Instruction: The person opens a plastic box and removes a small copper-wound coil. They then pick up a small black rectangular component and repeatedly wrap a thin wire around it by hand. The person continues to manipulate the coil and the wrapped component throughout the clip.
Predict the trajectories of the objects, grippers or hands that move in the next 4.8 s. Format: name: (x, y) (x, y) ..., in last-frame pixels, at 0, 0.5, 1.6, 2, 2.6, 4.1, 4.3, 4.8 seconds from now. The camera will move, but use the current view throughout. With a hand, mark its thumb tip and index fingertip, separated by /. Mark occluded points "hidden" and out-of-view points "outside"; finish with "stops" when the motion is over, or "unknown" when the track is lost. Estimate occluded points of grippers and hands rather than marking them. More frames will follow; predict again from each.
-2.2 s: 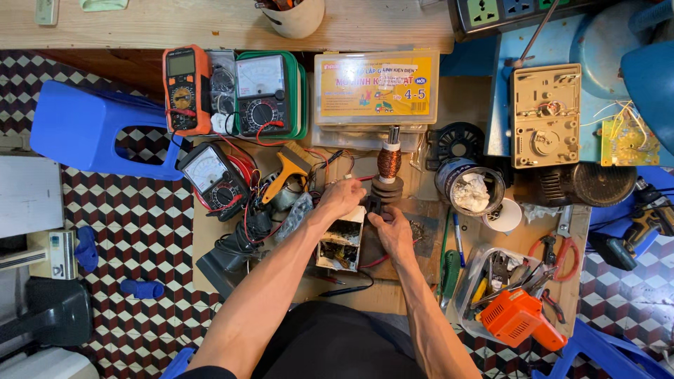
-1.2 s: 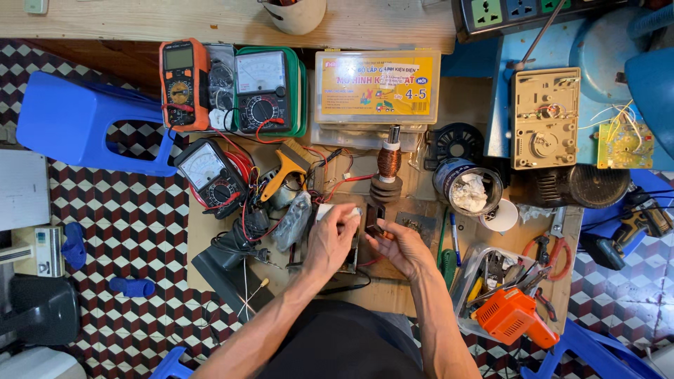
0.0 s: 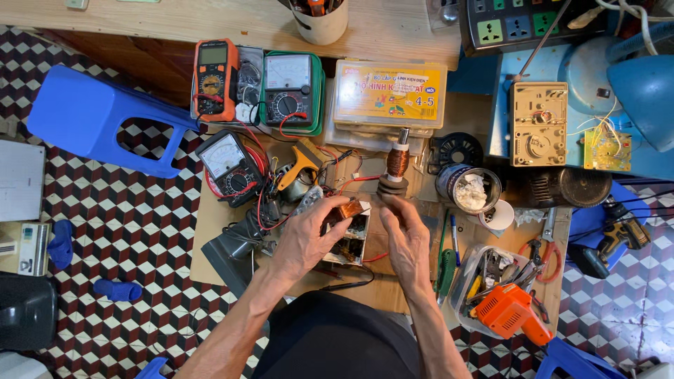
black bobbin wound with copper wire: (350, 210) (352, 195) (358, 213) (322, 194) (331, 186) (334, 295) (352, 306) (379, 281)
left hand: (349, 224)/(345, 198) (348, 207)/(352, 178) (360, 224)/(367, 196) (303, 194)/(311, 169) (333, 190)/(330, 162) (340, 309)/(315, 271) (359, 323)/(332, 285) (384, 296)/(364, 259)
right hand: (378, 212)/(378, 197) (359, 211)/(360, 184) (381, 195)/(386, 189) (397, 208)/(396, 200) (403, 278)/(396, 278) (423, 316)/(423, 284) (425, 332)/(432, 296) (413, 315)/(412, 300)

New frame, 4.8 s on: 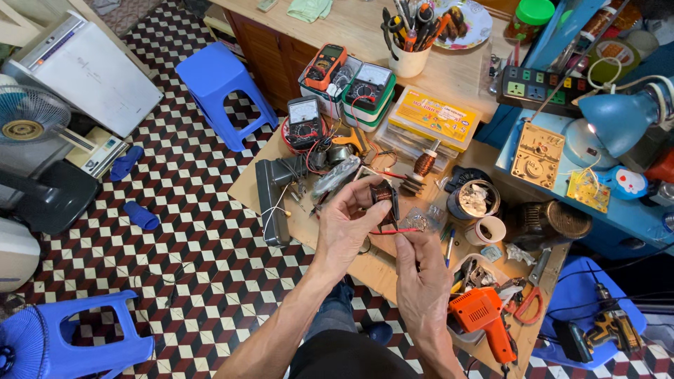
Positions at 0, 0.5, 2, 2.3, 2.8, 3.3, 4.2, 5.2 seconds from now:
black bobbin wound with copper wire: (384, 198) (419, 229) (483, 183) (479, 185) (477, 177) (474, 173) (471, 184) (470, 170)
left hand: (385, 207)/(380, 179) (415, 228)/(415, 206) (469, 195)/(483, 169) (463, 196)/(479, 170) (462, 192)/(477, 166) (464, 183)/(475, 159) (457, 193)/(471, 171) (461, 168)/(464, 160)
right hand: (399, 241)/(401, 237) (426, 259)/(419, 256) (534, 152)/(532, 155) (523, 157)/(523, 158) (510, 162)/(510, 160) (494, 179)/(491, 179) (500, 173)/(499, 176) (469, 201)/(463, 202)

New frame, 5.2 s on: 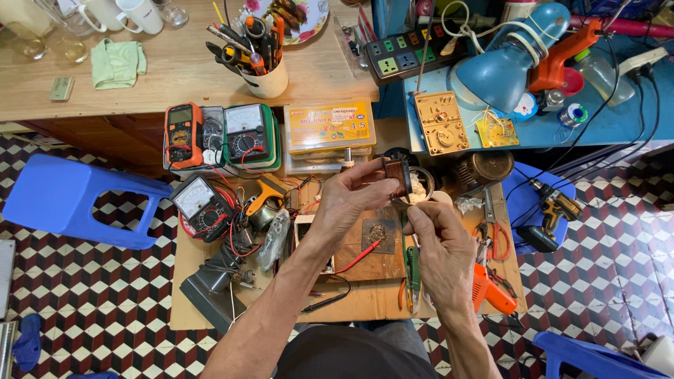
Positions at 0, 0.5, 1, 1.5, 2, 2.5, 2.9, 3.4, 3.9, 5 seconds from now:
black bobbin wound with copper wire: (396, 176) (387, 168) (392, 156) (391, 154) (400, 189) (426, 192) (426, 193) (424, 189) (424, 191) (421, 183)
left hand: (389, 185)/(384, 164) (382, 175)/(371, 156) (387, 164)/(380, 139) (389, 165)/(380, 137) (395, 197)/(392, 172) (418, 205)/(415, 179) (420, 205)/(419, 179) (416, 202)/(413, 176) (418, 204)/(414, 177) (416, 191)/(412, 167)
right hand: (414, 212)/(409, 212) (406, 207)/(400, 208) (402, 198)/(396, 199) (405, 203)/(400, 205) (427, 119)/(428, 121) (462, 123)/(461, 125) (462, 117)/(461, 121) (463, 119)/(464, 123) (463, 117)/(462, 121) (448, 173)/(451, 170)

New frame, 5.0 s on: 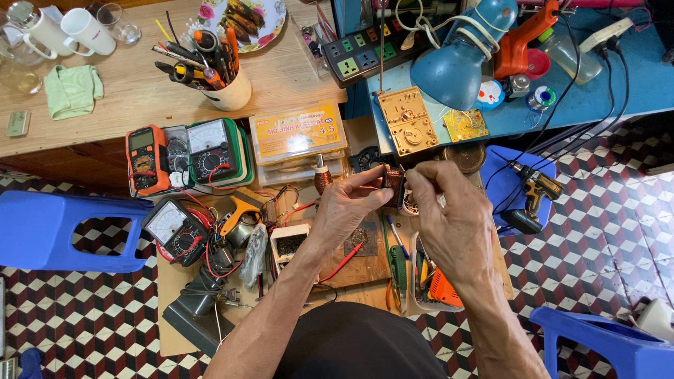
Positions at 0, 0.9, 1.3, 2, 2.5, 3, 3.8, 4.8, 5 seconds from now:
black bobbin wound with copper wire: (393, 185) (393, 164) (392, 166) (392, 201) (387, 205) (385, 203) (391, 178) stops
left hand: (388, 195)/(384, 169) (387, 175)/(379, 141) (385, 176)/(379, 144) (382, 215)/(383, 178) (380, 219)/(378, 190) (380, 217)/(376, 186) (386, 184)/(381, 158) stops
right hand: (412, 179)/(416, 174) (400, 211)/(397, 208) (398, 210)/(395, 208) (405, 176)/(402, 174) (399, 160)/(400, 158) (396, 162)/(399, 158) (395, 220)/(398, 218) stops

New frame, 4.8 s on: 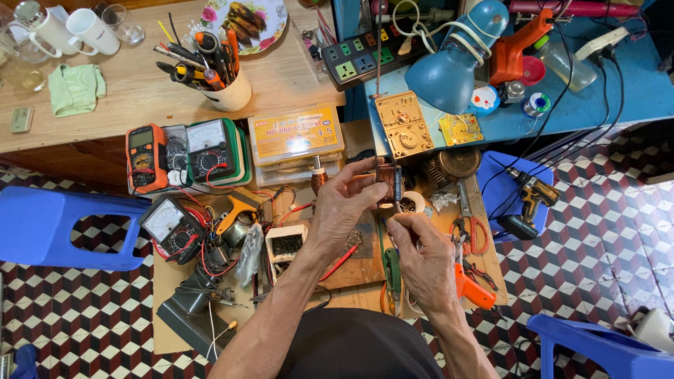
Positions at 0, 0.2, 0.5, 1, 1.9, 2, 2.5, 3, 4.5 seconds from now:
black bobbin wound with copper wire: (388, 183) (388, 184) (389, 195) (382, 208) (379, 174) (375, 169) (370, 133) (373, 143) (362, 172)
left hand: (383, 188)/(379, 163) (383, 189)/(380, 162) (380, 205)/(384, 177) (376, 218)/(374, 190) (375, 182)/(369, 157) (371, 177)/(365, 150) (364, 143)/(357, 109) (369, 152)/(360, 120) (348, 175)/(356, 150)
right hand: (389, 224)/(390, 222) (390, 225)/(390, 221) (396, 200)/(391, 197) (396, 176)/(396, 170) (384, 214)/(385, 206) (385, 211)/(384, 205) (387, 189)/(385, 185) (383, 191)/(382, 189) (376, 148)/(374, 139)

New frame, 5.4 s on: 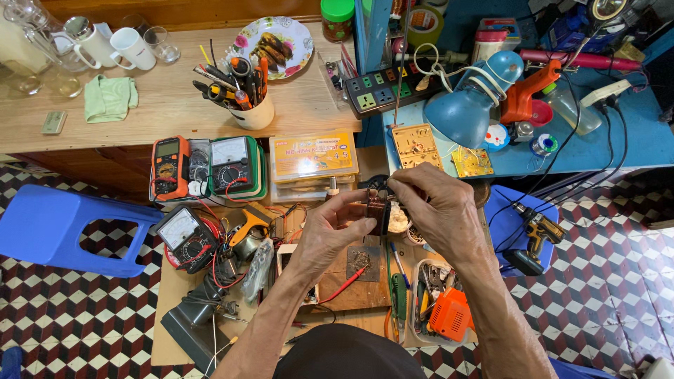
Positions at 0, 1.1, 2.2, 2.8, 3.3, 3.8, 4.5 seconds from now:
black bobbin wound with copper wire: (378, 210) (379, 204) (377, 193) (374, 222) (367, 258) (371, 259) (375, 257)
left hand: (371, 226)/(371, 196) (374, 218)/(373, 191) (371, 201)/(365, 179) (365, 226)/(365, 203) (361, 271)/(356, 238) (367, 274)/(363, 241) (370, 273)/(370, 241)
right hand: (395, 187)/(394, 178) (395, 201)/(394, 194) (383, 243)/(381, 241) (379, 206)/(375, 203) (382, 203)/(381, 198) (387, 213)/(386, 208) (394, 227)/(396, 221)

